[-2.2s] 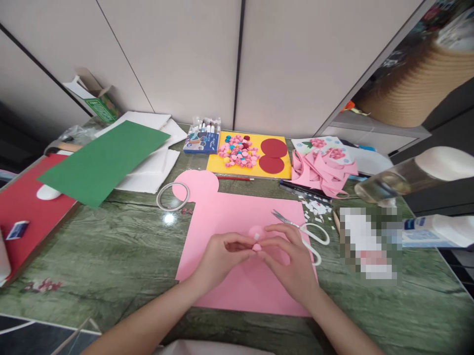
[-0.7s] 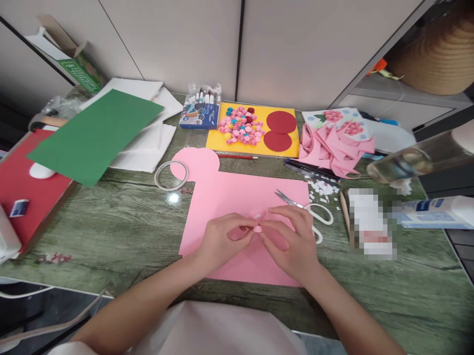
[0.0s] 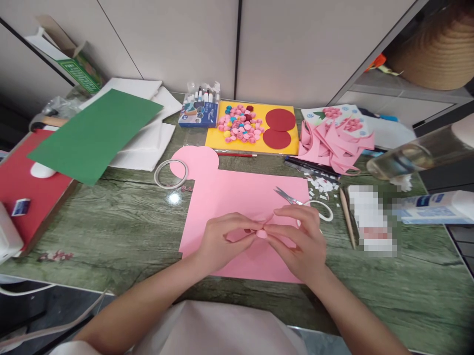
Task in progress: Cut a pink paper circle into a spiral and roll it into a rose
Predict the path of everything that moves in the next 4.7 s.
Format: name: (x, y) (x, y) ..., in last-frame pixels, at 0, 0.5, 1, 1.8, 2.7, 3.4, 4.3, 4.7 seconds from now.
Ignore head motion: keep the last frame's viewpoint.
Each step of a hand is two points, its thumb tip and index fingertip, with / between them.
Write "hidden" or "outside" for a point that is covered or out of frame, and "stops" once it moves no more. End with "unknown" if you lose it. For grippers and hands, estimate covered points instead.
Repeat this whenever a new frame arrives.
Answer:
left hand: (256, 235)/(262, 228) (251, 229)/(260, 227) (256, 237)/(264, 228) (252, 230)/(260, 226) (255, 241)/(265, 232) (252, 229)/(261, 224) (249, 227)/(261, 224) (254, 230)/(262, 222)

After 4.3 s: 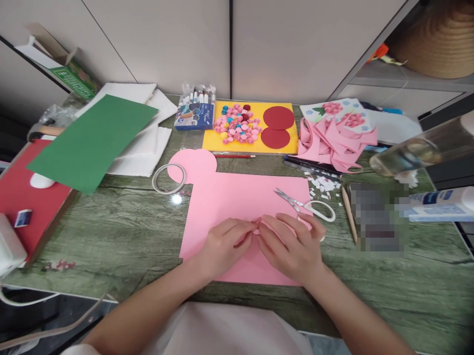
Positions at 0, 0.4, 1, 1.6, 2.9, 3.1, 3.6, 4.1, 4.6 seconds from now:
small folded pink paper piece: (256, 229) (259, 232) (257, 230) (260, 241) (262, 244) (262, 246) (261, 245) (259, 234) (259, 233)
left hand: (248, 233)/(260, 229) (253, 236)/(261, 228) (249, 234)/(259, 228) (255, 246)/(263, 237) (257, 247)/(265, 242) (258, 249)/(266, 244) (258, 250)/(268, 243) (251, 237)/(261, 233) (256, 238)/(260, 230)
right hand: (261, 231)/(262, 233) (262, 231)/(264, 231) (260, 232)/(264, 231) (265, 241)/(269, 241) (266, 245)/(269, 246) (268, 245)/(271, 247) (269, 245)/(269, 247) (262, 233)/(265, 233) (264, 232)/(267, 233)

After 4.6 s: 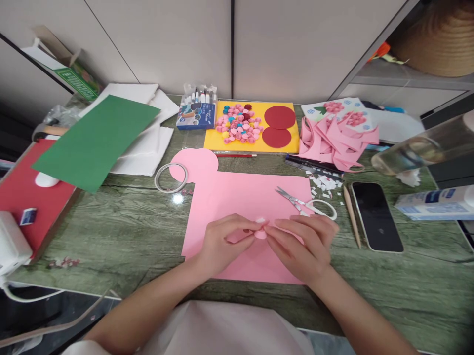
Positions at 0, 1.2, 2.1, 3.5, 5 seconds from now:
small folded pink paper piece: (261, 231) (261, 236) (261, 233) (262, 242) (262, 240)
small white tape backing: (260, 220) hidden (260, 223) (264, 234) (264, 232)
left hand: (257, 236)/(262, 228) (256, 239)/(263, 234) (255, 236)/(264, 231) (260, 249)/(265, 240) (259, 248)/(265, 240)

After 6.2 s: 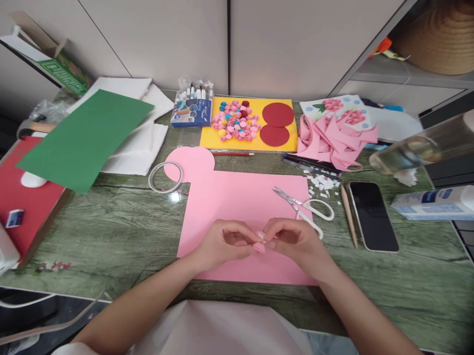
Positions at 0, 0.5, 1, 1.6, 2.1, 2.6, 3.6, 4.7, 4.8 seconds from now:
small folded pink paper piece: (260, 244) (263, 250) (258, 244) (260, 248) (258, 242) (258, 247) (255, 241) (258, 255) (258, 256)
left hand: (259, 252)/(260, 244) (259, 257)/(264, 249) (257, 251)/(258, 243) (260, 256)/(260, 248) (257, 250)/(258, 242) (258, 254)/(259, 246) (255, 246)/(257, 241) (254, 259)/(262, 254) (254, 257)/(262, 254)
right hand: (263, 242)/(266, 242) (265, 245)/(265, 239) (266, 241)/(262, 234) (263, 240)/(262, 237) (265, 243)/(263, 236) (261, 242)/(261, 240) (266, 240)/(259, 245) (266, 248)/(258, 252) (266, 248)/(258, 252)

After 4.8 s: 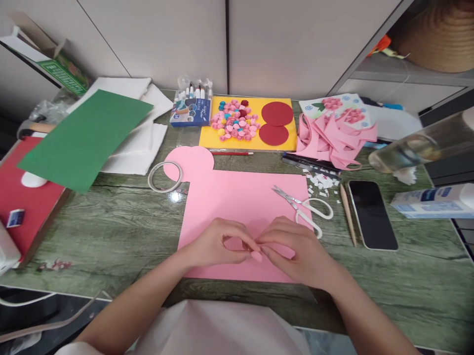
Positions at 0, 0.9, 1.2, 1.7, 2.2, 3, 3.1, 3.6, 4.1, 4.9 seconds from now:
small folded pink paper piece: (256, 254) (255, 256) (255, 255) (256, 253) (256, 253) (256, 256) (256, 256) (256, 258) (255, 258) (256, 244)
right hand: (265, 247)/(257, 250) (263, 248)/(256, 254) (261, 248)/(256, 252) (263, 245)/(261, 252) (264, 246)/(261, 251) (266, 246)/(261, 252) (265, 248)/(260, 252) (265, 249)/(260, 255) (266, 251)/(260, 256) (356, 183)/(354, 185)

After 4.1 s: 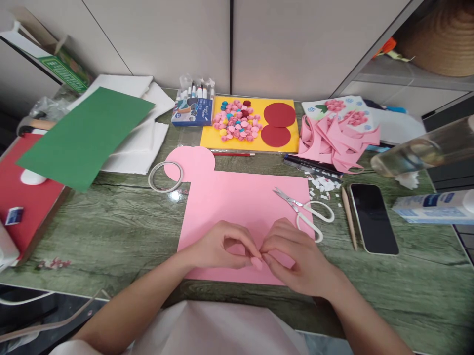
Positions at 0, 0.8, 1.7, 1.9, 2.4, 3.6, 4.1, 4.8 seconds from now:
small folded pink paper piece: (256, 261) (257, 247) (254, 233) (254, 234) (254, 233) (253, 234) stops
left hand: (252, 265)/(261, 260) (257, 252)/(260, 248) (245, 241)/(258, 234) (245, 241)/(259, 234) (248, 240)/(256, 235) (252, 231)/(252, 227) (253, 229)/(250, 232) (250, 233)/(252, 234)
right hand: (267, 254)/(261, 259) (359, 187)/(357, 189) (262, 237)/(261, 236) (266, 240)/(262, 241) (263, 234)/(263, 234) (260, 238)/(261, 242) stops

